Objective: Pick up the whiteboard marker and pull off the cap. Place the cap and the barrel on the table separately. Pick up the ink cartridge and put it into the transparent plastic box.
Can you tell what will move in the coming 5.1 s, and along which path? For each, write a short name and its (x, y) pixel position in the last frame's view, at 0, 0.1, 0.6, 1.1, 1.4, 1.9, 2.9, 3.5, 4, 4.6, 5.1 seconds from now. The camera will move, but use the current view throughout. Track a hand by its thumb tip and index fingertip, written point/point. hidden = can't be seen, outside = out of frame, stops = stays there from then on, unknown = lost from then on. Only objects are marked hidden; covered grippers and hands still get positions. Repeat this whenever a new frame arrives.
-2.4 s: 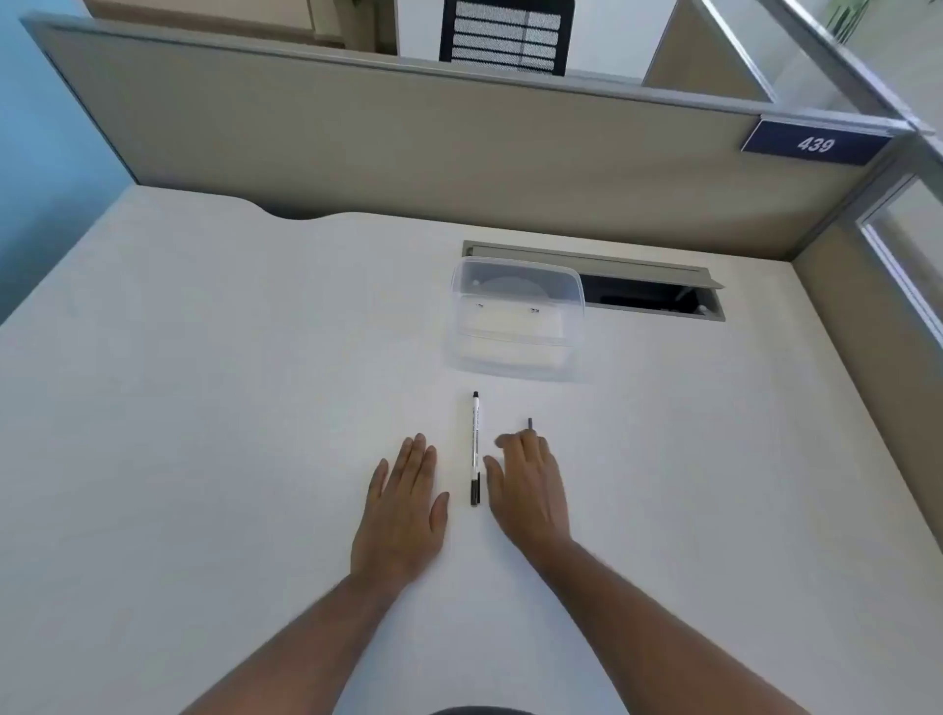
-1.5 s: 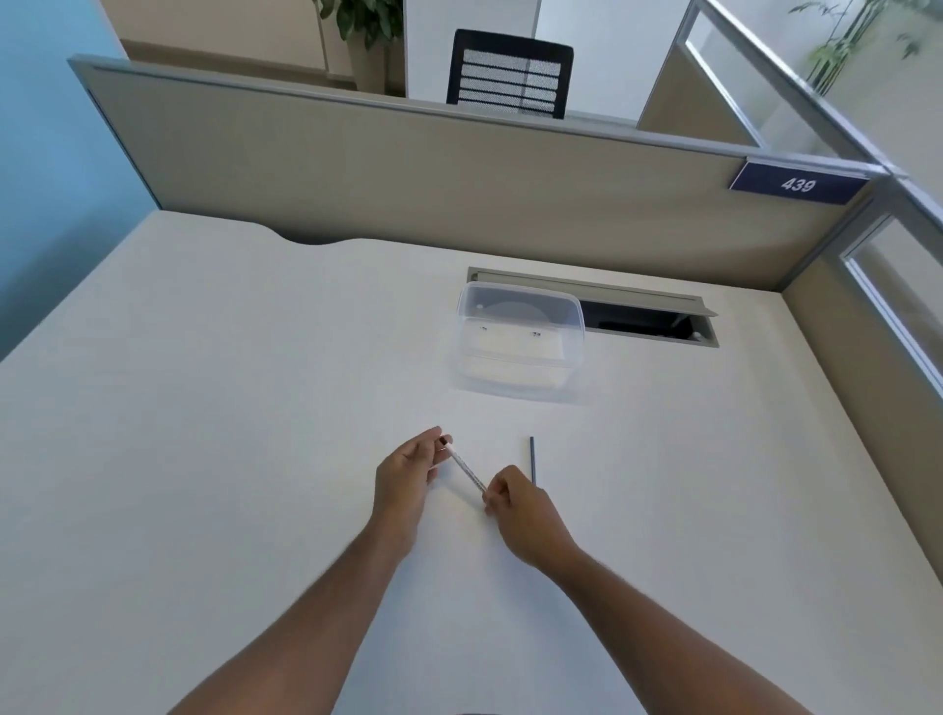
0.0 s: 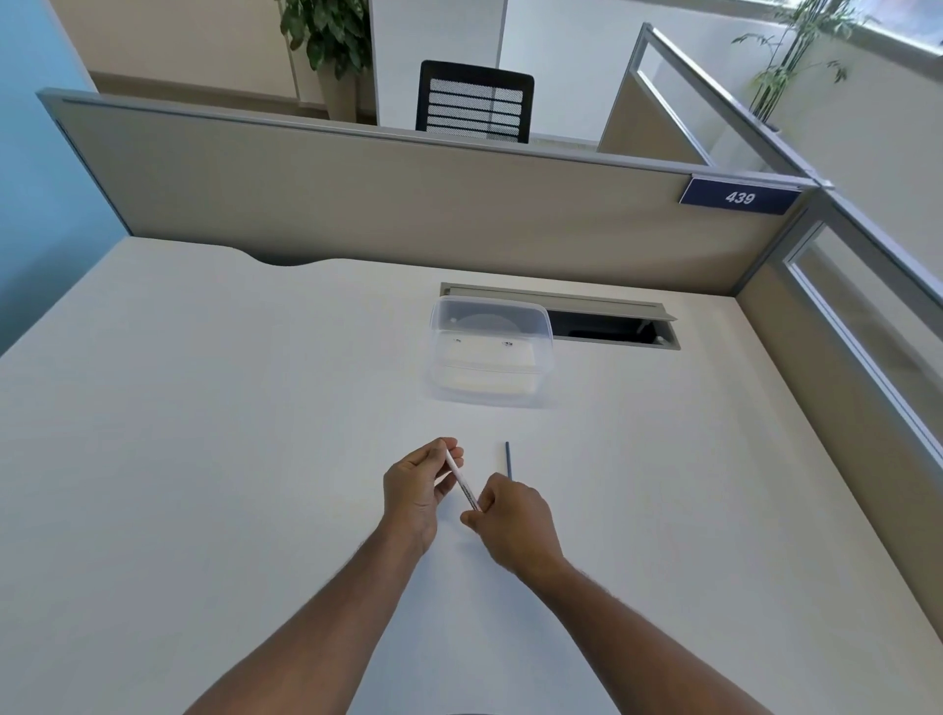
white marker barrel with black tip: (469, 494) (471, 495) (476, 504) (481, 502) (477, 491) (496, 484) (494, 444) (517, 413) (500, 419) (463, 477) (460, 474)
thin dark ink cartridge: hidden hidden hidden hidden hidden hidden hidden (483, 462) (487, 450) (490, 438) (488, 434)
left hand: (444, 447)/(457, 445) (445, 447)/(457, 443) (440, 445)/(454, 444) (446, 446)/(460, 444) (427, 435)/(442, 434) (437, 451)/(446, 459) (406, 490)/(421, 472) (404, 492)/(420, 464) (405, 492)/(420, 465) (405, 496)/(420, 466) (407, 488)/(421, 467)
right hand: (465, 515)/(486, 515) (464, 514)/(489, 510) (484, 497)/(476, 512) (470, 503)/(486, 508) (480, 496)/(479, 511) (514, 503)/(494, 485) (494, 448)/(494, 464) (511, 413)/(514, 436) (491, 421)/(500, 447) (448, 463)/(469, 474) (492, 446)/(497, 455)

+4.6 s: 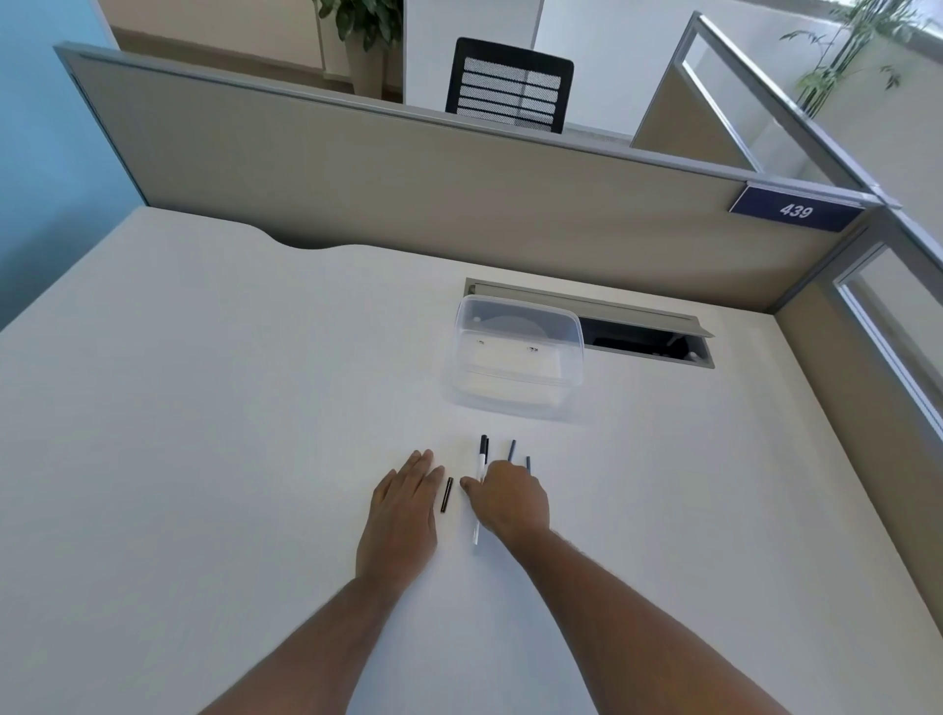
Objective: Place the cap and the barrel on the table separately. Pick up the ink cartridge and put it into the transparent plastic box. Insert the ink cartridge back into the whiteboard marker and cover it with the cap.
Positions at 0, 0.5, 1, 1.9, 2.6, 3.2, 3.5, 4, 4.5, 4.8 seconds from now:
white marker barrel with black tip: (480, 491) (478, 488) (478, 488) (478, 488) (478, 487) (475, 462) (501, 437) (491, 468) (487, 497) (490, 511)
thin dark ink cartridge: (511, 453) (512, 450) (513, 417) (511, 383) stops
thin dark ink cartridge: (529, 466) (529, 466) (529, 466) (529, 466) (529, 466) (529, 466) (529, 466) (529, 466) (527, 475) (542, 442)
left hand: (418, 505)/(435, 474) (421, 499)/(436, 476) (421, 502)/(436, 477) (421, 501)/(437, 478) (422, 505)/(437, 477) (422, 486)/(434, 460) (460, 472)/(464, 440) (494, 493)/(502, 479) (494, 516)/(501, 514) (495, 521)/(504, 527)
right hand: (466, 476)/(486, 488) (513, 461)/(519, 472) (517, 438)/(516, 442) (564, 327)/(560, 332) (505, 502)/(485, 506) (501, 459)/(483, 454) (507, 430)/(507, 427) (550, 463)/(540, 465) (531, 484)/(540, 489) (546, 454)/(539, 451)

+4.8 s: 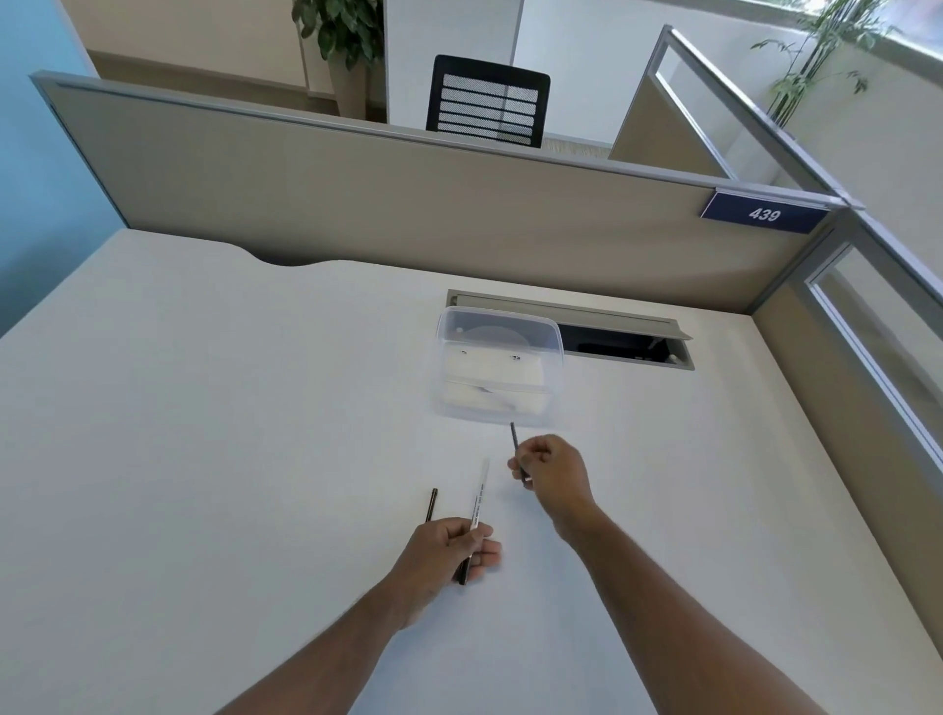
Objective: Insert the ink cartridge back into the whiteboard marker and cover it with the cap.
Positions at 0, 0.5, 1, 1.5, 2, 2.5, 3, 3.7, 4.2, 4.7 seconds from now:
white marker barrel with black tip: (474, 520) (479, 526) (478, 526) (474, 528) (447, 529) (444, 527) (464, 530) stops
short black end cap: (432, 504) (432, 504) (432, 504) (432, 504) (432, 504) (487, 479) (493, 451) (491, 463) hidden hidden
thin dark ink cartridge: (519, 450) (507, 431) (499, 444) hidden hidden hidden hidden hidden hidden hidden
left hand: (479, 530)/(489, 536) (481, 537)/(493, 543) (480, 536)/(492, 541) (475, 540)/(489, 543) (451, 538)/(464, 539) (449, 539)/(462, 540) (466, 542)/(478, 543) stops
right hand: (529, 462)/(522, 459) (503, 442)/(513, 416) (502, 448)/(499, 429) (491, 480)/(475, 461) (451, 513)/(424, 491) (499, 482)/(499, 486) (500, 453)/(491, 451) (498, 447)/(481, 447) (483, 455)/(472, 456) (477, 460)/(485, 470)

